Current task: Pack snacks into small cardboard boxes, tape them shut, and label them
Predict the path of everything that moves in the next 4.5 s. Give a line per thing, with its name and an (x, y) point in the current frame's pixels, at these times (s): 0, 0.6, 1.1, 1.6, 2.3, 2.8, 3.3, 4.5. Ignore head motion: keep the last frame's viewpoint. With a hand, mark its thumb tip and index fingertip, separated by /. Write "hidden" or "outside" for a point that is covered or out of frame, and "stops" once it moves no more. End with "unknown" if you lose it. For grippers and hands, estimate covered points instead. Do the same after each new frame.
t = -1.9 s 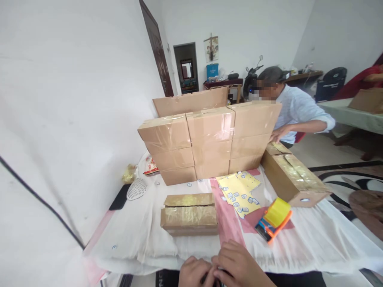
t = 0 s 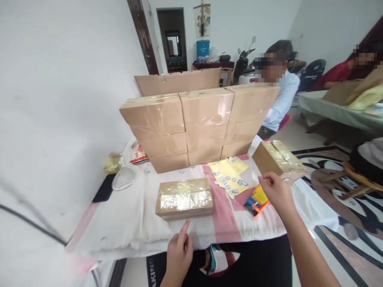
small blue and white label sticker: hidden hidden hidden hidden hidden (237, 173) (216, 195) (210, 199)
left hand: (190, 235)/(188, 219) (198, 223)/(201, 221) (198, 224)/(201, 223) (198, 224)/(201, 223) (198, 224)/(202, 222) (198, 225)/(202, 223) (198, 224)/(201, 223) (162, 201)/(151, 193)
right hand: (258, 177)/(262, 181) (238, 179)/(239, 177) unknown

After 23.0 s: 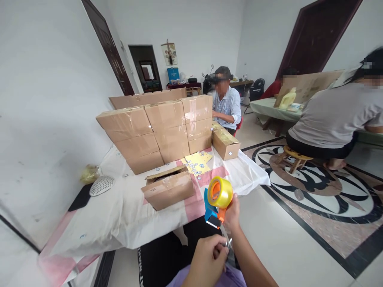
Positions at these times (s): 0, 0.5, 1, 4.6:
orange and blue tape dispenser with yellow roll: (215, 192) (216, 202) (225, 208) (204, 164)
strip of clear tape: (225, 238) (218, 233) (218, 244) (170, 199)
left hand: (225, 248)/(229, 246) (220, 250)/(222, 246) (216, 253)/(217, 248) unknown

